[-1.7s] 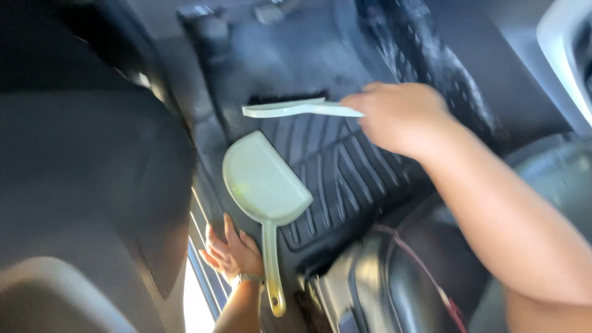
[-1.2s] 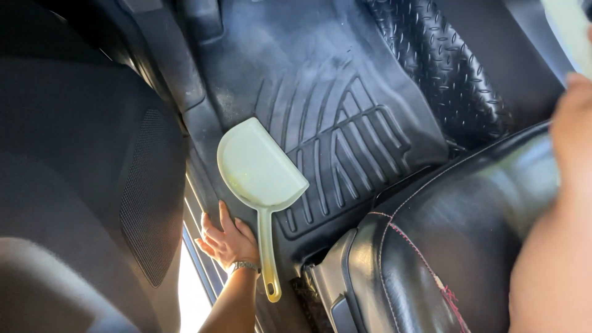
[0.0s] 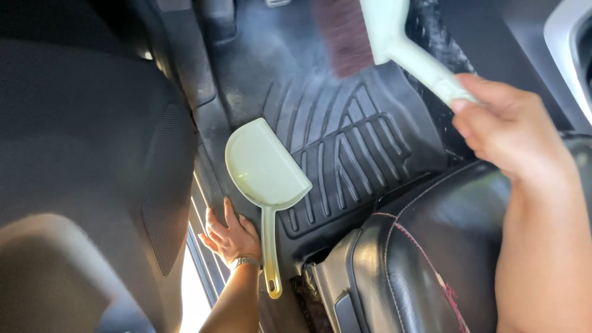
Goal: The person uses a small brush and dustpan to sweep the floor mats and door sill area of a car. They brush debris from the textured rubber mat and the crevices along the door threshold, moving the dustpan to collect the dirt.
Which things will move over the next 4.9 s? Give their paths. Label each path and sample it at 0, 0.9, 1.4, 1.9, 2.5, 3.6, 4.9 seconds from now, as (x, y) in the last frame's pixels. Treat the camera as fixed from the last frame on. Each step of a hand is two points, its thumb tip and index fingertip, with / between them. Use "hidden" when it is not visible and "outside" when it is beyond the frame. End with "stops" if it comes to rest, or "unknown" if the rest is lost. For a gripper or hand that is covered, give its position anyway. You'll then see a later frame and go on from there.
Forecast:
pale green hand brush: (393, 44) (406, 40) (514, 43) (433, 85) (450, 33) (394, 46) (368, 40)
right hand: (467, 103)/(460, 78) (460, 97)/(462, 76) (561, 112)/(562, 83) (497, 113)/(486, 90) (481, 86)/(477, 58) (420, 73)/(416, 64) (397, 71)/(391, 60)

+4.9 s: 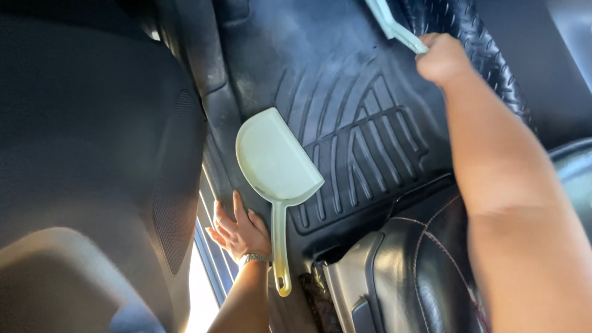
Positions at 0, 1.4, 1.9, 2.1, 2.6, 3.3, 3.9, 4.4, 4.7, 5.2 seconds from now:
pale green hand brush: (390, 26) (409, 43) (357, 99) (353, 88) (332, 93) (332, 50) (271, 24) (276, 34) (253, 18) (255, 23)
left hand: (249, 215)/(234, 195) (249, 212)/(234, 193) (248, 216)/(235, 197) (293, 192)/(277, 179) (371, 113)/(371, 122) (319, 91)/(320, 86) (281, 68)/(267, 46) (273, 72)/(276, 53) (263, 63)/(251, 33) (262, 77)/(249, 42)
right hand: (421, 62)/(414, 49) (441, 75)/(432, 76) (414, 153)/(406, 126) (405, 145)/(399, 113) (372, 162)/(367, 127) (384, 152)/(374, 140) (389, 146)/(379, 133) (393, 141)/(381, 128) (397, 140)/(385, 128) (402, 141)/(386, 130)

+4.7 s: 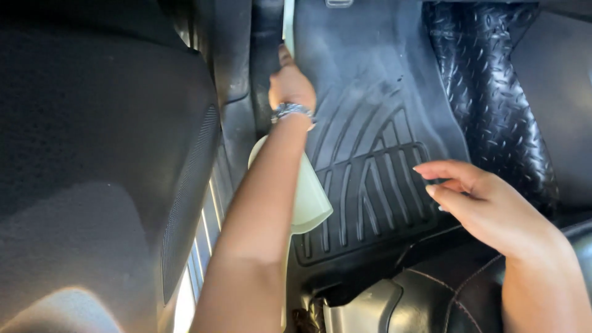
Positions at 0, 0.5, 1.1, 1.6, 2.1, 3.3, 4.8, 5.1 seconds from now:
pale green hand brush: (289, 32) (289, 38) (301, 60) (341, 92) (393, 89) (446, 203) (383, 250) (337, 248)
left hand: (291, 80)/(283, 47) (286, 94)/(280, 55) (270, 97)/(282, 84) (308, 113)/(317, 118) (368, 103)/(372, 99) (401, 226)/(407, 221) (333, 308)/(339, 272) (306, 329)/(308, 283)
right hand: (434, 190)/(419, 173) (439, 191)/(419, 174) (434, 189)/(413, 180) (437, 194)/(411, 189) (429, 198)/(407, 192) (562, 140)/(562, 120) (531, 129)/(531, 115) (526, 126)/(526, 113)

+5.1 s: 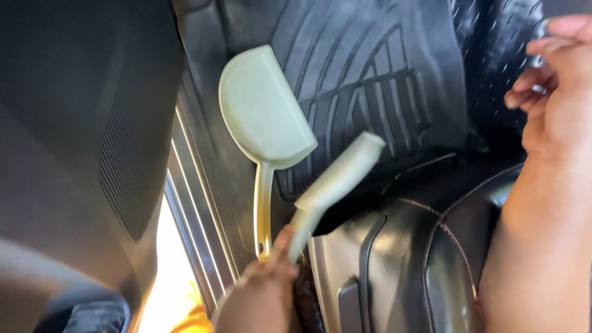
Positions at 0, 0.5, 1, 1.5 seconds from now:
pale green hand brush: (324, 190) (354, 184) (405, 143) (445, 113)
left hand: (293, 268)/(294, 225) (303, 258)/(313, 213) (368, 182)/(372, 171) (406, 156)/(410, 147)
right hand: (551, 42)/(552, 26) (544, 45)/(547, 29) (545, 50)/(545, 35) (554, 52)/(551, 37)

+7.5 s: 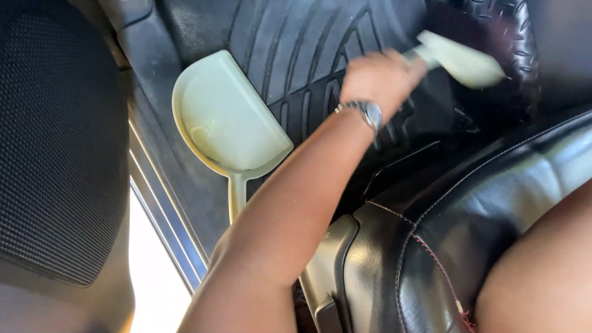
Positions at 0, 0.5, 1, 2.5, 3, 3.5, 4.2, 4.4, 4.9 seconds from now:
pale green hand brush: (451, 57) (488, 91) (343, 35) outside (238, 95) (308, 51) (334, 40) (281, 32) (333, 106)
pale green dustpan: (230, 130) (230, 130) (230, 130) (225, 187) (212, 241) (208, 232) (198, 249) stops
left hand: (399, 69)/(411, 63) (432, 97)/(449, 92) (351, 83)/(338, 54) (231, 316)/(219, 298) outside outside outside outside outside

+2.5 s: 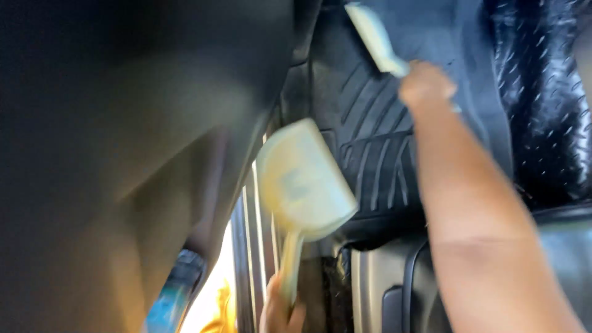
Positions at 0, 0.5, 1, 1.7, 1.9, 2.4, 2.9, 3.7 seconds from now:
pale green hand brush: (381, 51) (350, 124) (416, 105) (432, 103) (396, 90) (410, 151) (338, 160) (361, 169)
pale green dustpan: (303, 192) (277, 235) (275, 227) (265, 237) (267, 237) (262, 241) (235, 292) (270, 265)
left hand: (291, 291)/(286, 273) outside/(253, 325) (240, 328)/(234, 316) outside/(218, 325) outside/(228, 330) (228, 330)/(220, 324) outside outside
right hand: (415, 84)/(411, 77) (398, 136)/(385, 130) (449, 142)/(440, 127) (463, 142)/(459, 138) (380, 143)/(377, 140) (386, 184)/(391, 176) (349, 202)/(348, 191) (362, 215)/(366, 192)

